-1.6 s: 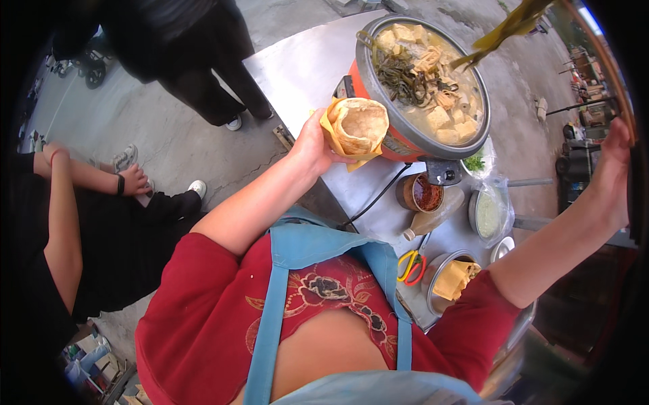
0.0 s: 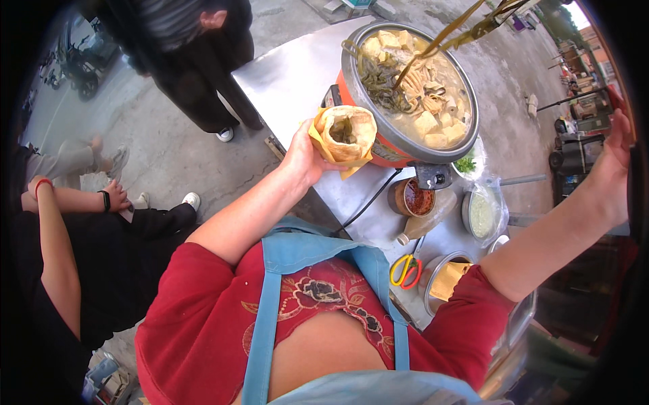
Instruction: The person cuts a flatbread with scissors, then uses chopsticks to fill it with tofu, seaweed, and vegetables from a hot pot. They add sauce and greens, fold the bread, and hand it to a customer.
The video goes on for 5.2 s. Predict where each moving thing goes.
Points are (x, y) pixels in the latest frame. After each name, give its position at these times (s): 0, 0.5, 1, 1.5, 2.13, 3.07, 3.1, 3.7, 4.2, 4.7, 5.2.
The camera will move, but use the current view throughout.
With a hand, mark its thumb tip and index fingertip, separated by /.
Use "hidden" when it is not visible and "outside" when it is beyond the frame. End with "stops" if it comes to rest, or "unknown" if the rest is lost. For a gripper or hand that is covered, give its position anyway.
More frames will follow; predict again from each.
flatbread pocket in yellow paper: (344, 137) (340, 135) (344, 142) (341, 166) (359, 160) (348, 158) (348, 158) (358, 160) (369, 157) (374, 165) (376, 163)
pair of wooden chopsticks: hidden (477, 117) (404, 160) (397, 142) (421, 187) (501, 139) (499, 137) (509, 144) (505, 160) (438, 203) (447, 199)
bunch of long seaweed strips: hidden (375, 101) (343, 137) (337, 165) (354, 164) (346, 156) (347, 156) (357, 157) (367, 154) hidden hidden
tofu block: hidden hidden hidden hidden hidden (464, 115) (464, 115) (477, 105) (467, 113) (381, 169) (382, 165)
left hand: (312, 114)/(340, 115) (311, 113)/(339, 113) (315, 115)/(345, 119) (314, 129)/(339, 138) (331, 131)/(356, 135) (324, 127)/(353, 136) (324, 127)/(354, 136) (335, 127)/(363, 137) (342, 128)/(367, 136) (351, 136)/(375, 140) (352, 135)/(377, 139)

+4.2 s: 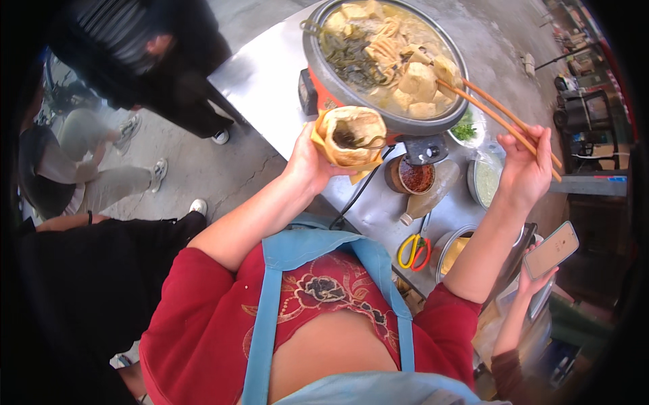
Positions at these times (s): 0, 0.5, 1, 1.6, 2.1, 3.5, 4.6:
flatbread pocket in yellow paper: (351, 139) (357, 146) (360, 144) (343, 144) (336, 140) (342, 136) (334, 140)
pair of wooden chopsticks: (502, 122) (430, 179) (439, 175) (488, 68) (480, 62) (443, 149) (442, 45)
tofu block: (447, 73) (358, 150) (355, 147) (342, 143) (336, 140) hidden hidden
ribbed piece of tofu skin: (385, 51) (385, 51) (385, 51) (385, 51) (385, 51) (337, 130) (334, 139)
left hand: (316, 114)/(346, 116) (326, 120)/(355, 120) (328, 118)/(357, 118) (311, 114)/(345, 119) (304, 114)/(337, 116) (304, 117)/(335, 112) (299, 118)/(333, 117)
right hand: (547, 136)/(530, 131) (464, 170)/(443, 173) (494, 173)/(474, 176) (507, 63)/(494, 62) (510, 57)/(495, 60) (514, 143)/(490, 153) (466, 38)/(453, 42)

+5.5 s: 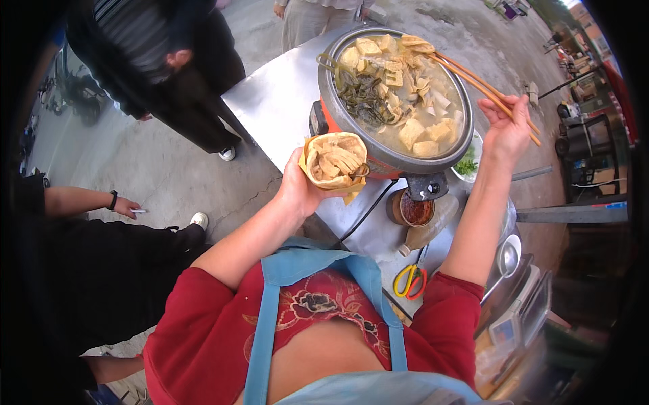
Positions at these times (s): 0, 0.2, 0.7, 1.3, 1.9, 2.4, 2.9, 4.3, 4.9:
flatbread pocket in yellow paper: (335, 163) (338, 157) (345, 167) (343, 165) (330, 159) (329, 157) (335, 150) (313, 180) (337, 228)
pair of wooden chopsticks: (485, 91) (491, 112) (451, 185) (460, 176) (477, 116) (475, 97) (477, 149) (399, 130) (294, 85)
ribbed piece of tofu skin: (336, 160) (341, 151) (341, 177) (338, 176) (321, 172) (320, 171) (330, 162) hidden hidden
folded piece of tofu skin: (418, 45) (420, 63) (351, 157) (342, 154) (335, 152) (335, 152) (344, 141) hidden hidden
wide ribbed piece of tofu skin: hidden hidden hidden hidden (405, 65) (412, 57) (368, 107) (313, 177) (328, 224)
left hand: (303, 145)/(335, 141) (304, 141)/(334, 136) (312, 141)/(342, 139) (315, 144)/(345, 139) (304, 136)/(329, 131) (297, 134)/(329, 132) (301, 127)/(330, 125) (291, 154)/(320, 154) (332, 198)/(349, 209)
right hand: (523, 100)/(506, 99) (538, 127)/(520, 125) (502, 184)/(476, 193) (521, 171)/(498, 179) (511, 116)/(496, 114) (520, 106)/(502, 105) (545, 165)/(523, 165) (390, 139)/(404, 121) (462, 204)/(466, 196)

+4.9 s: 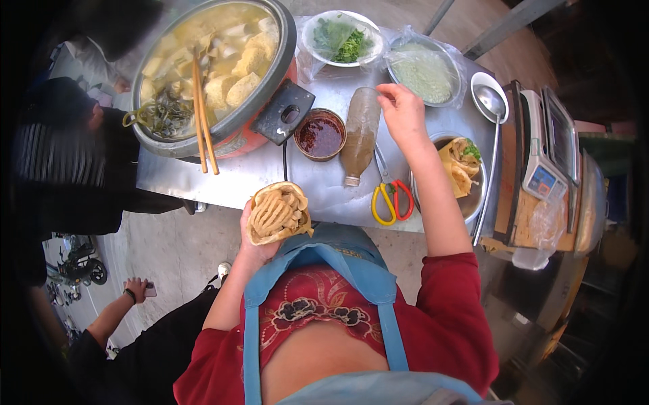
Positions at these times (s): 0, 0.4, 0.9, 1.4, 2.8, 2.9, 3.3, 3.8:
flatbread pocket in yellow paper: (278, 213) (275, 213) (267, 214) (266, 213) (305, 159) (305, 161) (308, 171) (306, 174)
wide ribbed piece of tofu skin: (276, 212) (274, 212) (269, 213) (267, 211) (300, 162) (301, 164) (305, 177) (303, 183)
pinch of cilantro: (352, 47) (352, 47) (352, 47) (308, 43) (282, 157) (280, 160) (281, 175) (274, 178)
left hand: (252, 194)/(275, 189) (243, 196)/(264, 189) (234, 201)/(254, 190) (235, 197)/(254, 184) (266, 141)/(303, 127) (266, 144)/(302, 129) (271, 150)/(304, 138) (267, 155)/(302, 141)
right hand: (377, 96)/(375, 86) (326, 43)/(328, 39) (333, 31)/(327, 25) (322, 43)/(318, 35) (328, 138)/(301, 129) (325, 143)/(302, 133) (314, 153)/(293, 151) (315, 156)/(296, 150)

